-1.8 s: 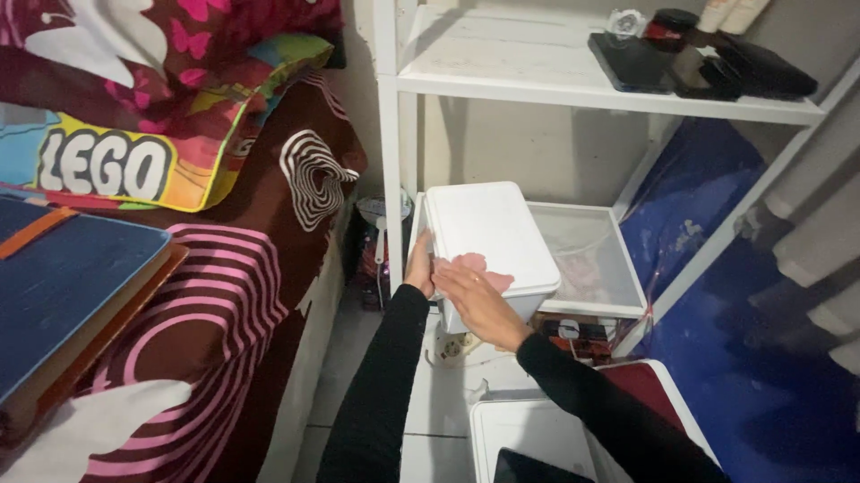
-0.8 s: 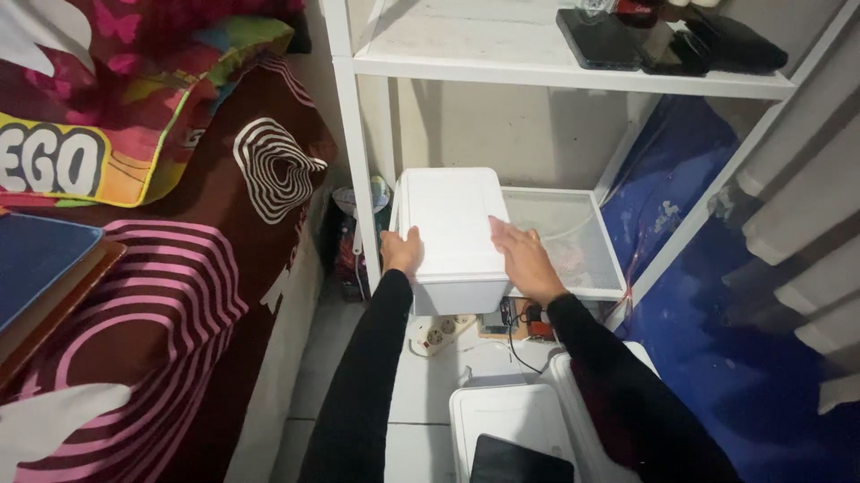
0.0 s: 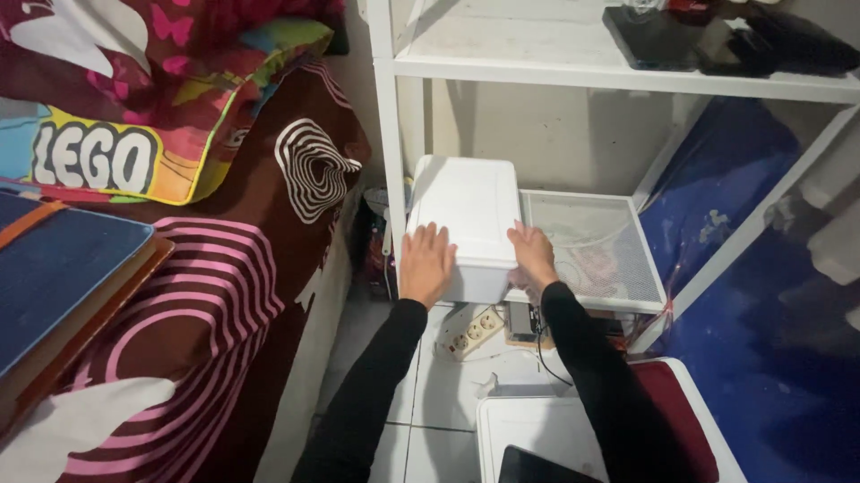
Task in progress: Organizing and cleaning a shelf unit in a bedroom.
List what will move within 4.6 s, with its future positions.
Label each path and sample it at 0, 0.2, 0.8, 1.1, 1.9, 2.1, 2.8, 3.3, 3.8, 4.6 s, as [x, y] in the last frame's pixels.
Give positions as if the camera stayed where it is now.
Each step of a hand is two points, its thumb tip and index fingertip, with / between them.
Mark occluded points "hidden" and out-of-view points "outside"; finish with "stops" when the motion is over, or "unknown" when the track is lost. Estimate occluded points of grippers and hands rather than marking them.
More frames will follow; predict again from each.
white lidded plastic box: [465, 220] [465, 210] [468, 200] [461, 199] stops
pink cleaning cloth: [517, 272] [518, 264] [517, 259] [525, 269] [549, 357] [547, 362] [606, 296] [659, 230] [686, 211] [548, 212]
black smartphone: [544, 470] [544, 470] [544, 470] [544, 470] outside outside [585, 334] [654, 199] outside [547, 11]
left hand: [452, 245]/[439, 227] [461, 244]/[440, 214] [462, 233]/[444, 204] [454, 231]/[437, 204] outside/[546, 439] outside/[542, 438] [571, 370]/[549, 321] [562, 200]/[580, 242] [546, 22]/[547, 106] [486, 21]/[488, 89]
right hand: [510, 229]/[522, 230] [509, 218]/[517, 218] [509, 209]/[519, 219] [521, 221]/[520, 238] [546, 347]/[553, 340] [548, 358]/[547, 352] [630, 266]/[585, 269] [670, 172]/[649, 181] [699, 91]/[666, 146] [558, 135]/[541, 165]

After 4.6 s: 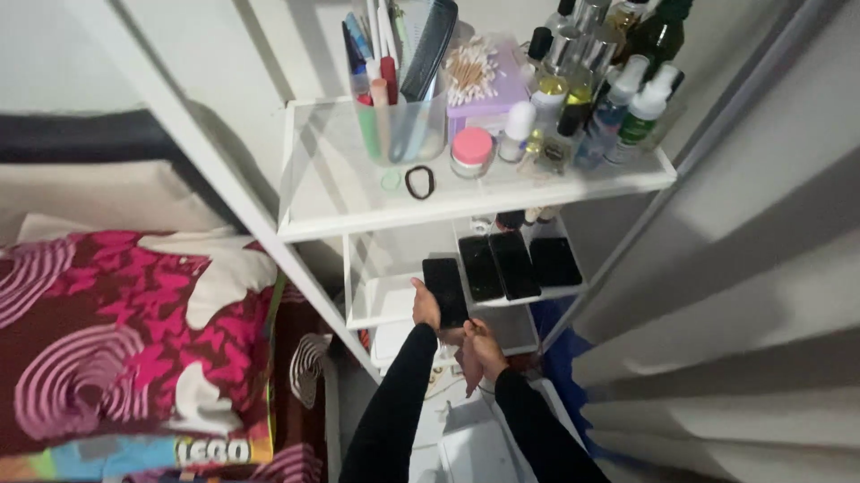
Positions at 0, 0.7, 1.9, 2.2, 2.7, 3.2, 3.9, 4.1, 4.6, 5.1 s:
pink cleaning cloth: [469, 366] [454, 353] [571, 440] [601, 452] [564, 455] [567, 454] outside outside outside outside
maroon zip pouch: [551, 434] [551, 434] [551, 434] [551, 434] [551, 434] [553, 421] [521, 460] outside outside [503, 461]
left hand: [414, 277]/[423, 286] [428, 270]/[425, 273] [510, 385]/[515, 385] [534, 412]/[538, 412] [522, 425]/[526, 424] [544, 418]/[545, 415] [517, 441]/[510, 430] [507, 448]/[504, 432] [474, 477]/[487, 453] [480, 452]/[458, 414]
right hand: [467, 321]/[463, 322] [461, 313]/[457, 319] [564, 410]/[558, 400] [587, 428]/[584, 424] [565, 431]/[565, 422] [558, 425]/[574, 419] [538, 442]/[534, 452] [538, 460]/[527, 462] outside/[503, 473] [514, 445]/[501, 449]

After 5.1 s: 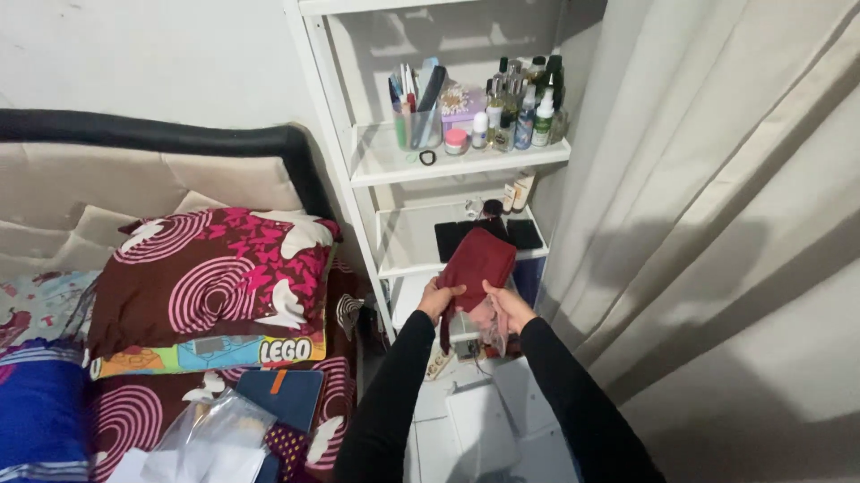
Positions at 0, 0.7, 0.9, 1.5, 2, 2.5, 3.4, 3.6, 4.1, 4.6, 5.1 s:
pink cleaning cloth: [489, 319] [503, 288] [480, 270] [464, 246] [462, 231] [469, 252] [492, 356] [487, 375] [482, 410] [479, 401] [458, 361]
maroon zip pouch: [476, 270] [451, 211] [443, 196] [436, 204] hidden hidden [432, 215] [432, 215] hidden hidden hidden
white lidded plastic box: [481, 427] [481, 427] [481, 427] [481, 427] [481, 427] [481, 427] [481, 427] [481, 427] [481, 427] [470, 429] [447, 407]
left hand: [465, 285]/[454, 277] [433, 232]/[428, 225] [431, 219]/[428, 216] [428, 220]/[427, 219] [427, 220]/[424, 216] [432, 221]/[429, 213] [449, 316]/[444, 321] [440, 336]/[435, 346] [432, 401]/[427, 403] [441, 403]/[435, 409] [421, 379]/[413, 377]
right hand: [484, 283]/[477, 296] [496, 254]/[491, 258] [475, 241]/[472, 243] [464, 219]/[463, 221] [460, 202]/[454, 215] [471, 231]/[474, 228] [487, 329]/[487, 331] [484, 355]/[484, 356] [479, 392]/[477, 386] [471, 386]/[469, 381] [452, 358]/[456, 358]

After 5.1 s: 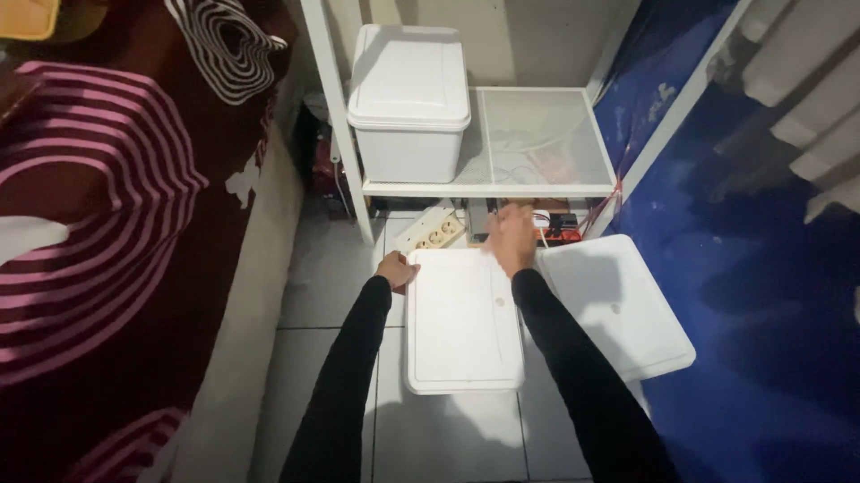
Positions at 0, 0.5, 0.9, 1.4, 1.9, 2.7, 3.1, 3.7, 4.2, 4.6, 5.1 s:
pink cleaning cloth: [500, 231] [493, 261] [432, 275] [481, 241] [401, 275] [422, 259] [415, 257] [433, 288] [434, 243] [485, 245] [453, 223]
white lidded plastic box: [464, 319] [457, 319] [473, 315] [452, 309] [468, 312] [458, 303] [457, 303] [464, 305] [463, 307] [457, 305] [433, 284]
left hand: [420, 266]/[406, 265] [420, 265]/[406, 266] [387, 240]/[411, 262] [373, 235]/[405, 253] [366, 245]/[405, 260] [371, 236]/[399, 238] [368, 233]/[398, 235] [368, 232]/[394, 239] [424, 252]/[411, 238] [417, 246]/[410, 239] [384, 240]/[373, 236]
right hand: [489, 223]/[495, 225] [473, 276]/[482, 244] [407, 280]/[413, 247] [474, 244]/[476, 231] [406, 278]/[399, 257] [427, 278]/[410, 245] [426, 255]/[417, 255] [418, 301]/[402, 285] [436, 265]/[415, 237] [494, 263]/[471, 239] [467, 231]/[444, 210]

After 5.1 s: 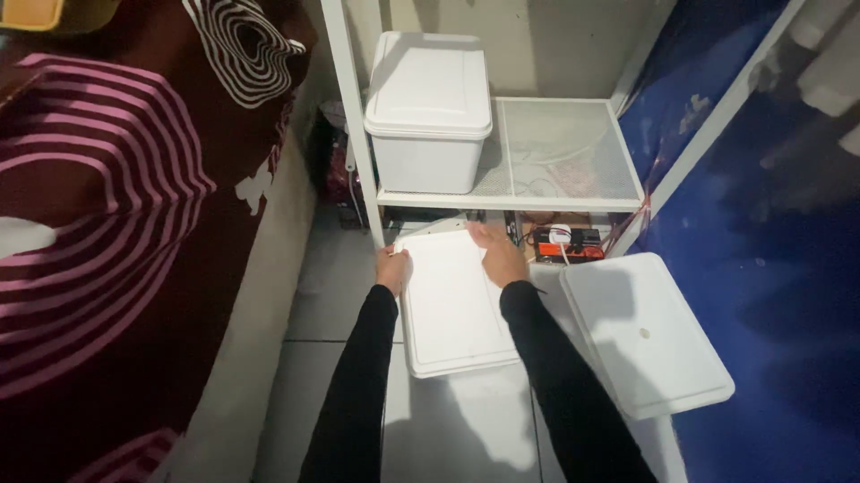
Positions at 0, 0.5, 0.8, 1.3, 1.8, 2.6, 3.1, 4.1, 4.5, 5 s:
pink cleaning cloth: [481, 236] [499, 275] [507, 272] [487, 246] [463, 310] [463, 311] [525, 283] [473, 245] [441, 263] [483, 246]
white lidded plastic box: [460, 301] [455, 305] [462, 305] [465, 303] [476, 299] [458, 293] [454, 297] [430, 298] [444, 294] [441, 286]
left hand: [407, 251]/[395, 246] [408, 250]/[399, 246] [404, 255]/[394, 254] [407, 260]/[408, 266] [414, 256]/[416, 256] [375, 282]/[380, 303] [381, 265]/[362, 264] [365, 284]/[355, 315] [387, 291]/[379, 262] [379, 285]/[363, 253]
right hand: [496, 245]/[472, 222] [506, 289]/[475, 277] [495, 276]/[498, 273] [484, 269]/[459, 234] [461, 336]/[432, 324] [442, 338]/[426, 322] [519, 302]/[505, 274] [482, 261]/[450, 236] [415, 283]/[392, 259] [490, 265]/[456, 244]

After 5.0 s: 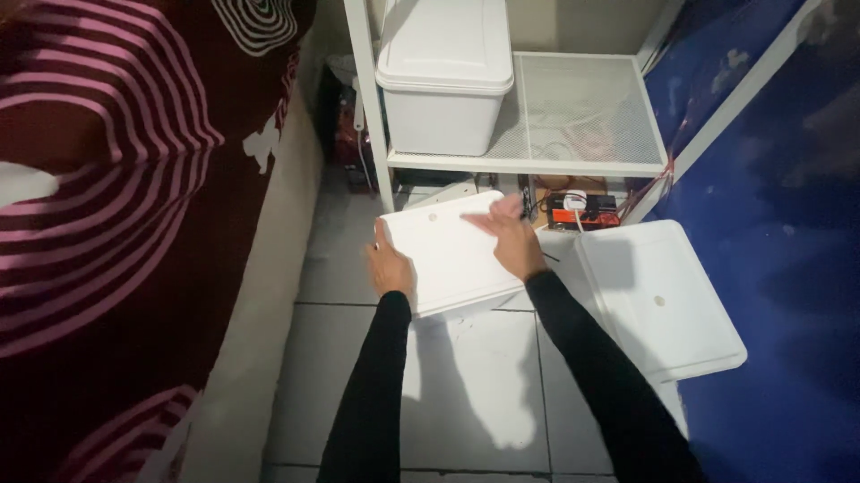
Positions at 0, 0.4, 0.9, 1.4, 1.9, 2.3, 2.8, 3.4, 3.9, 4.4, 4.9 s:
pink cleaning cloth: [499, 215] [525, 266] [511, 222] [538, 226] [527, 221] [537, 224] [556, 213] [579, 200] [553, 276] [594, 244] [560, 156]
white lidded plastic box: [453, 255] [452, 259] [448, 250] [454, 235] [459, 195] [446, 191] [447, 208] [457, 220] [449, 270] [491, 163] [492, 25]
left hand: [391, 252]/[375, 219] [387, 248]/[368, 232] [384, 241]/[372, 253] [386, 203]/[387, 219] [383, 171]/[383, 183] [375, 174]/[374, 189] [365, 181]/[368, 187] [391, 158]/[390, 159] [400, 196]/[372, 194] [417, 171]/[417, 195] [410, 46]/[395, 29]
right hand: [504, 235]/[472, 212] [527, 263]/[531, 266] [515, 241]/[513, 232] [542, 199]/[544, 195] [511, 217]/[549, 184] [523, 223]/[540, 204] [521, 237]/[504, 228] [580, 169]/[548, 170] [504, 233]/[500, 228] [564, 175]/[554, 158] [576, 43]/[561, 43]

